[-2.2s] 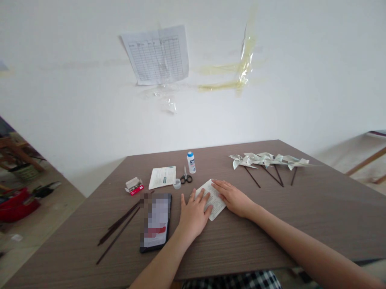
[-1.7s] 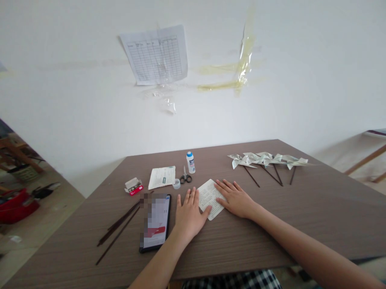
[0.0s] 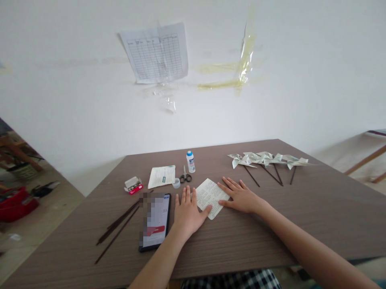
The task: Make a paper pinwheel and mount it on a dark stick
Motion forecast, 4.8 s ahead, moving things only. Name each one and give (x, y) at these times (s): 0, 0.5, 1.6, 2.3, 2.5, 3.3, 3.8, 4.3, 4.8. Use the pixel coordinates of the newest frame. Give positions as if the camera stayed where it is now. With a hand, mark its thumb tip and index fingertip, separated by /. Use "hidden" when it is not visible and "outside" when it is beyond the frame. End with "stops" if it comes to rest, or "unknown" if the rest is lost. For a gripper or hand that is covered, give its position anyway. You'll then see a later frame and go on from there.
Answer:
left hand: (209, 205)/(195, 189) (206, 206)/(199, 191) (203, 201)/(205, 197) (198, 198)/(200, 202) (198, 197)/(199, 204) (196, 199)/(206, 187) (199, 200)/(204, 195) stops
right hand: (217, 202)/(215, 184) (219, 200)/(216, 184) (218, 201)/(217, 202) (218, 203)/(218, 201) (220, 203)/(221, 203) (221, 192)/(217, 192) (219, 195)/(215, 197) stops

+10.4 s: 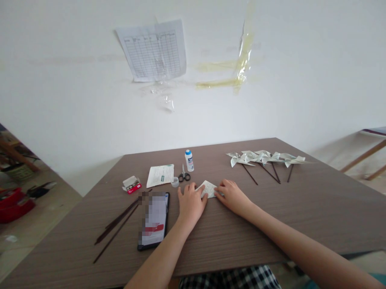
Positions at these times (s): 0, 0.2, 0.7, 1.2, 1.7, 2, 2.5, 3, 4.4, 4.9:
left hand: (204, 194)/(204, 186) (204, 194)/(204, 187) (204, 194)/(204, 186) (206, 195)/(204, 186) (206, 196)/(204, 186) (205, 196)/(204, 186) (204, 196)/(204, 186) (205, 196)/(204, 186) (197, 197)/(202, 184) (187, 199)/(197, 187)
right hand: (216, 192)/(214, 193) (216, 192)/(214, 192) (216, 192)/(214, 192) (215, 192)/(215, 193) (213, 194)/(214, 189) (217, 194)/(214, 185) (226, 194)/(218, 182) (231, 195)/(218, 188) (213, 196)/(208, 184) (213, 196)/(208, 184)

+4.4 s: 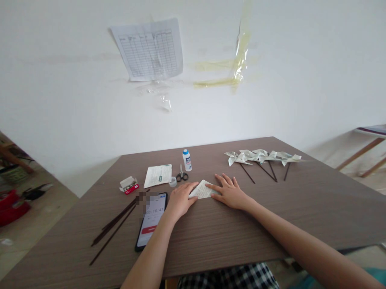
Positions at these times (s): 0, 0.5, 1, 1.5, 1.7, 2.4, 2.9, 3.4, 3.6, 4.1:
left hand: (195, 197)/(199, 183) (184, 199)/(195, 187) (183, 199)/(194, 187) (196, 195)/(198, 187) (198, 195)/(199, 186) (199, 195)/(199, 186) (199, 195)/(198, 186) (199, 195)/(198, 186) (199, 196)/(199, 187) (203, 196)/(199, 187)
right hand: (210, 196)/(205, 184) (211, 195)/(205, 184) (210, 195)/(206, 184) (210, 196)/(205, 184) (209, 196)/(206, 184) (210, 195)/(207, 179) (222, 196)/(216, 180) (227, 192)/(217, 186) (214, 194)/(210, 184) (208, 195)/(207, 183)

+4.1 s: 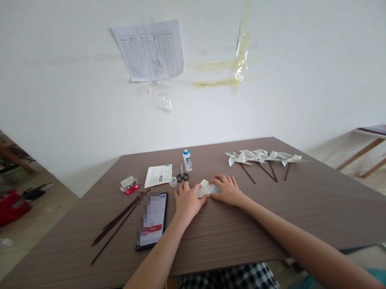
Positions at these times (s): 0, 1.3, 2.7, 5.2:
square sheet of printed paper: (206, 189) (206, 190) (207, 190) (211, 196)
left hand: (204, 195)/(199, 187) (184, 199)/(195, 192) (193, 198)/(196, 187) (198, 194)/(199, 200)
right hand: (209, 195)/(208, 183) (228, 193)/(217, 188) (222, 189)/(216, 186) (219, 189)/(227, 196)

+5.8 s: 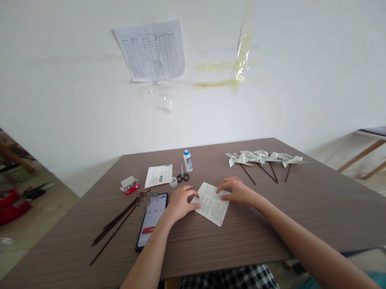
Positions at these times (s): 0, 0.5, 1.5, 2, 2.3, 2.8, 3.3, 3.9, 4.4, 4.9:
square sheet of printed paper: (212, 203) (209, 197) (207, 196) (208, 196) (207, 195) (207, 195) (205, 191) stops
left hand: (196, 206)/(199, 200) (193, 198)/(197, 189) (196, 201)/(201, 189) (199, 205)/(202, 194) (203, 215)/(202, 193) (203, 215)/(203, 195) (201, 208)/(200, 195) (193, 193)/(198, 187) (191, 194)/(197, 187) (193, 194)/(198, 193)
right hand: (221, 198)/(216, 195) (219, 200)/(213, 197) (216, 202)/(208, 196) (217, 206)/(210, 195) (218, 208)/(210, 197) (217, 205)/(214, 202) (215, 194)/(213, 196) (217, 190)/(217, 186) (217, 190)/(213, 191) (217, 191)/(214, 195)

